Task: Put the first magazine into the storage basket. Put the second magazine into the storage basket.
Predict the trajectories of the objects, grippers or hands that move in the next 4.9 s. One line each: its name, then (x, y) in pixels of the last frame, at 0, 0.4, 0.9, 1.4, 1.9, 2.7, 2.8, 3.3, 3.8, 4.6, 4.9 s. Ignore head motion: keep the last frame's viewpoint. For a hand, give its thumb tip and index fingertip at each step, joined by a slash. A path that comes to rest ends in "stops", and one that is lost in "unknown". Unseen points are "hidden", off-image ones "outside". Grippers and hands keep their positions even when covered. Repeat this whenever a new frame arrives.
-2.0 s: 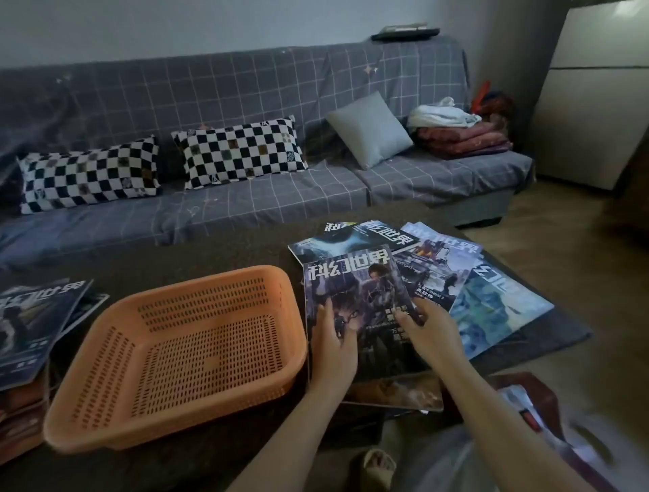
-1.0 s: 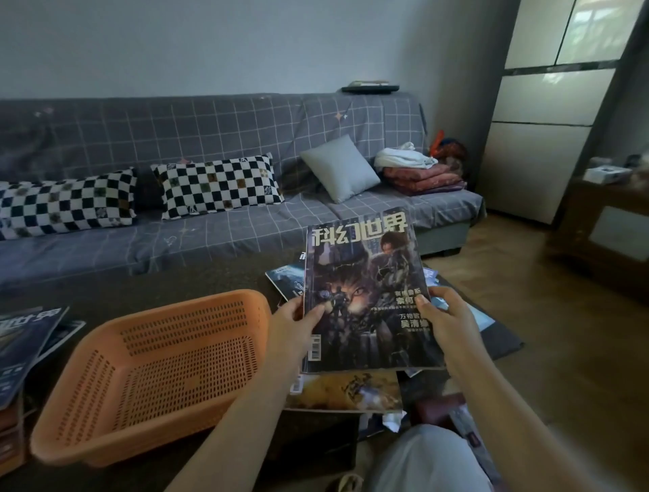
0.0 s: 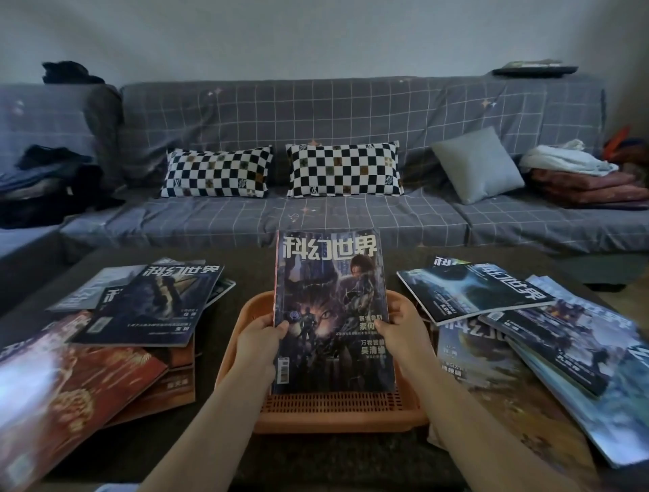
dark purple magazine with girl and monster cover: (331, 309) (332, 323) (332, 333) (331, 333) (331, 333) (331, 333) (331, 333) (331, 333) (331, 333) hidden hidden
lavender magazine with rocket launch tower cover: (563, 335) (563, 335) (563, 335) (563, 335) (563, 335) (565, 331) (566, 330) (617, 375) (541, 331) (339, 309) (335, 326)
left hand: (287, 325)/(285, 316) (290, 334)/(293, 329) (296, 322)/(296, 319) (354, 309)/(342, 295) (498, 339)/(493, 330) (527, 331)/(491, 310) (524, 331)/(485, 311) (550, 361)/(529, 353) (500, 343)/(487, 327) (300, 325)/(293, 312) (292, 337)/(282, 326)
right hand: (373, 316)/(375, 299) (376, 326)/(383, 314) (365, 326)/(369, 327) (388, 311)/(390, 301) (537, 349)/(527, 342) (584, 352)/(595, 373) (592, 355)/(609, 366) outside (636, 398)/(634, 388) (383, 334)/(391, 303) (381, 352)/(387, 337)

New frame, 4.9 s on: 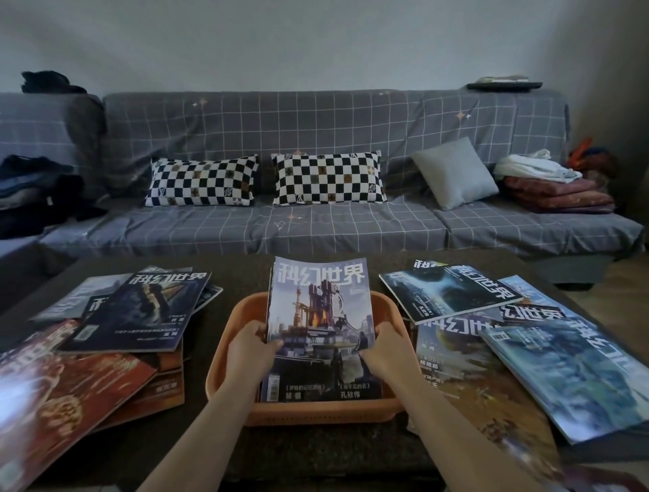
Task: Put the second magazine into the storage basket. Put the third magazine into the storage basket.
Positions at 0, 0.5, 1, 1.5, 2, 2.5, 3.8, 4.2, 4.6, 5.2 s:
black magazine with blue nebula cover: (448, 289) (448, 289) (448, 289) (465, 278) (459, 285) (487, 241) (318, 327) stops
left hand: (280, 337)/(269, 328) (276, 334)/(274, 339) (334, 294)/(324, 284) (423, 262)/(415, 262) (427, 275)/(407, 276) (433, 228)/(423, 231) (274, 332)/(266, 326) (272, 333)/(268, 322) (274, 332)/(278, 334) (279, 335)/(283, 334)
right hand: (363, 349)/(369, 334) (355, 345)/(357, 336) (365, 304)/(367, 298) (467, 291)/(478, 302) (472, 296)/(484, 298) (511, 266)/(517, 265) (352, 316)/(357, 304) (359, 325)/(366, 313) (358, 320)/(360, 313) (356, 317)/(358, 304)

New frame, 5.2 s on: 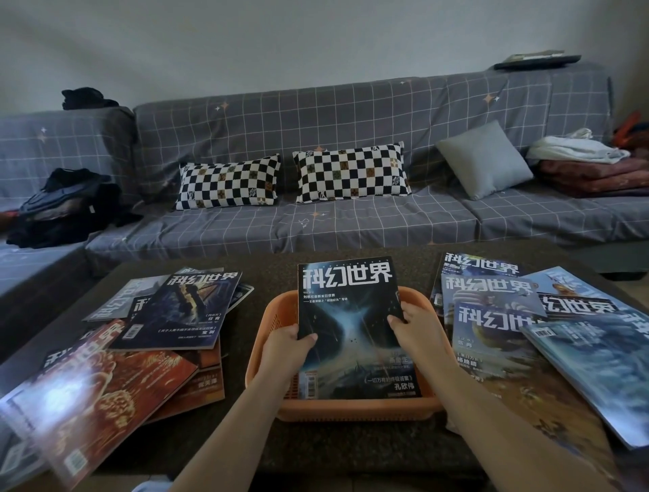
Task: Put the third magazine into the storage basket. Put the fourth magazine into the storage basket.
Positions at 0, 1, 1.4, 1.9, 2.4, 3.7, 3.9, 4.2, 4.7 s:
teal magazine with waterfall cliffs cover: (598, 365) (598, 365) (628, 370) (618, 383) (572, 326) (358, 322) stops
left hand: (312, 333)/(316, 332) (483, 339)/(473, 309) (557, 344)/(540, 327) (586, 354)/(561, 348) (525, 330)/(516, 324) (316, 337)/(317, 331) (312, 337)/(318, 329) (309, 337)/(313, 337) (320, 326)/(317, 314)
right hand: (389, 314)/(390, 301) (521, 348)/(508, 334) (625, 394)/(642, 387) (647, 414)/outside (632, 370)/outside (399, 334)/(387, 317) (396, 344)/(389, 342) (392, 336)/(391, 337) (391, 330)/(397, 320)

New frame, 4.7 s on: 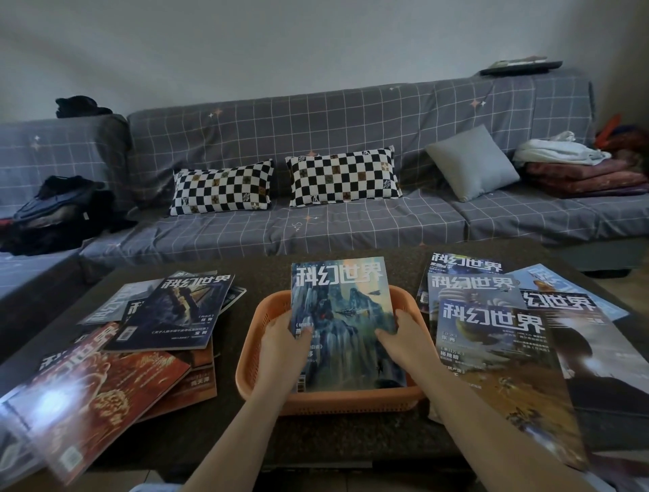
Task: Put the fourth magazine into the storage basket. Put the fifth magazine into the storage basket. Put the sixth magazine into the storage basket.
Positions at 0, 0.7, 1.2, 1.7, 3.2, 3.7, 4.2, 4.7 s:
ochre magazine with desert and planet cover: (502, 372) (502, 372) (502, 373) (543, 382) (341, 322) (345, 324) (345, 322) (337, 326)
left hand: (307, 323)/(305, 312) (509, 349)/(505, 329) (472, 359)/(447, 339) (493, 375)/(470, 346) (308, 330)/(306, 314) (303, 326)/(309, 321) (322, 323)/(312, 299) (460, 315)/(456, 294)
right hand: (376, 326)/(382, 317) (537, 362)/(534, 351) (554, 390)/(561, 386) (609, 408)/(605, 405) (384, 330)/(390, 329) (380, 330)/(384, 326) (379, 316)/(380, 309) (502, 325)/(501, 317)

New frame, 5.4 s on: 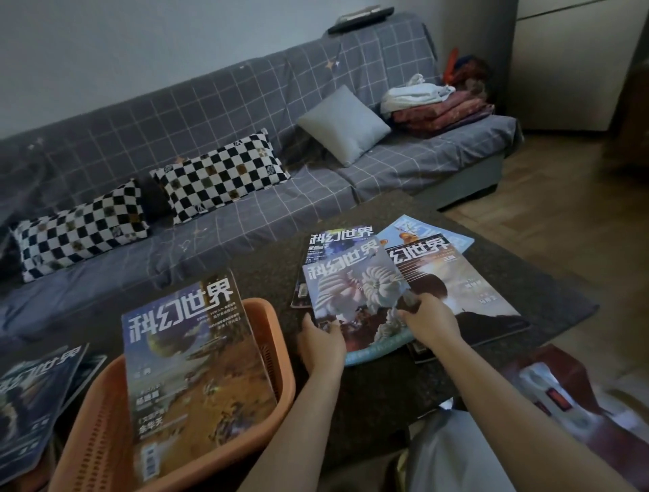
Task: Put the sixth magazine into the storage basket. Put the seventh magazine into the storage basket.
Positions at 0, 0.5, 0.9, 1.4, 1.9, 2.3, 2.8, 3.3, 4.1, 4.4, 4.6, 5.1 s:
gray magazine with white spiral shapes cover: (362, 298) (394, 292) (296, 288) (180, 351) (190, 365) stops
brown magazine with dark silhouette cover: (451, 289) (451, 289) (451, 289) (451, 289) (451, 289) (451, 289) (451, 289) (451, 289) (430, 293) (429, 291) (428, 292) (368, 273)
left hand: (334, 321)/(310, 310) (359, 320)/(330, 302) (243, 327)/(223, 309) (132, 388)/(111, 382) (142, 413)/(134, 405) (139, 416)/(144, 413) (136, 410)/(146, 410) (190, 374)/(181, 348) (399, 328)/(390, 311) (410, 314)/(398, 313) (404, 318)/(393, 309) (316, 327)/(305, 311)
right hand: (396, 309)/(409, 306) (450, 320)/(450, 310) (356, 315)/(355, 288) (232, 358)/(237, 323) (236, 365)/(247, 354) (237, 371)/(249, 369) (226, 363)/(240, 370) (248, 345)/(260, 317) (466, 316)/(484, 300) (466, 313)/(501, 293) (465, 318)/(497, 304) (417, 299)/(416, 286)

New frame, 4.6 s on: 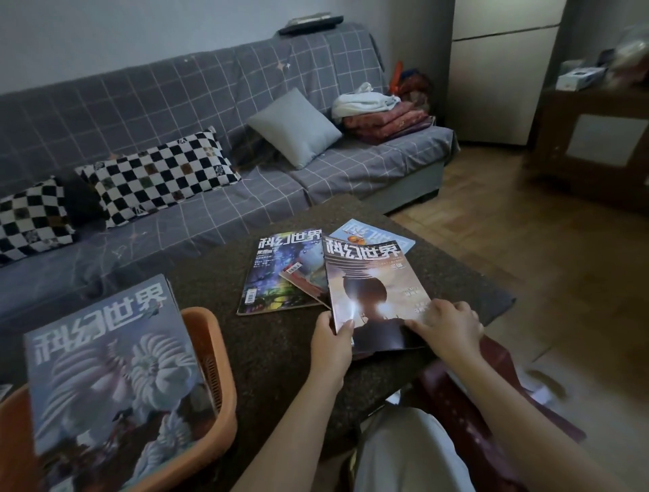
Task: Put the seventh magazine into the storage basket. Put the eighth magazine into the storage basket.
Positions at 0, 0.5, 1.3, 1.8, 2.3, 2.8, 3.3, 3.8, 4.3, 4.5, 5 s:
brown magazine with dark silhouette cover: (375, 292) (314, 277) (140, 356) (136, 378) (135, 381) (129, 385) (114, 376) stops
light blue magazine with orange robot cover: (355, 237) (355, 237) (355, 237) (355, 237) (355, 237) (355, 237) (355, 237) (355, 237) (353, 262) (353, 267) (349, 266)
left hand: (349, 319)/(340, 311) (258, 335)/(247, 318) (46, 437)/(30, 420) (54, 448)/(29, 438) (34, 447)/(41, 434) (34, 448)/(44, 454) (74, 414)/(62, 388) (262, 291)/(262, 280) (312, 270)/(291, 259) (314, 264)/(298, 268) (308, 269)/(303, 270)
right hand: (405, 316)/(434, 301) (358, 300)/(358, 287) (174, 369)/(181, 335) (170, 386)/(177, 348) (173, 373)/(186, 361) (180, 374)/(192, 366) (173, 375)/(184, 338) (302, 306)/(308, 289) (344, 293)/(357, 275) (353, 289)/(368, 271) (367, 301)/(389, 280)

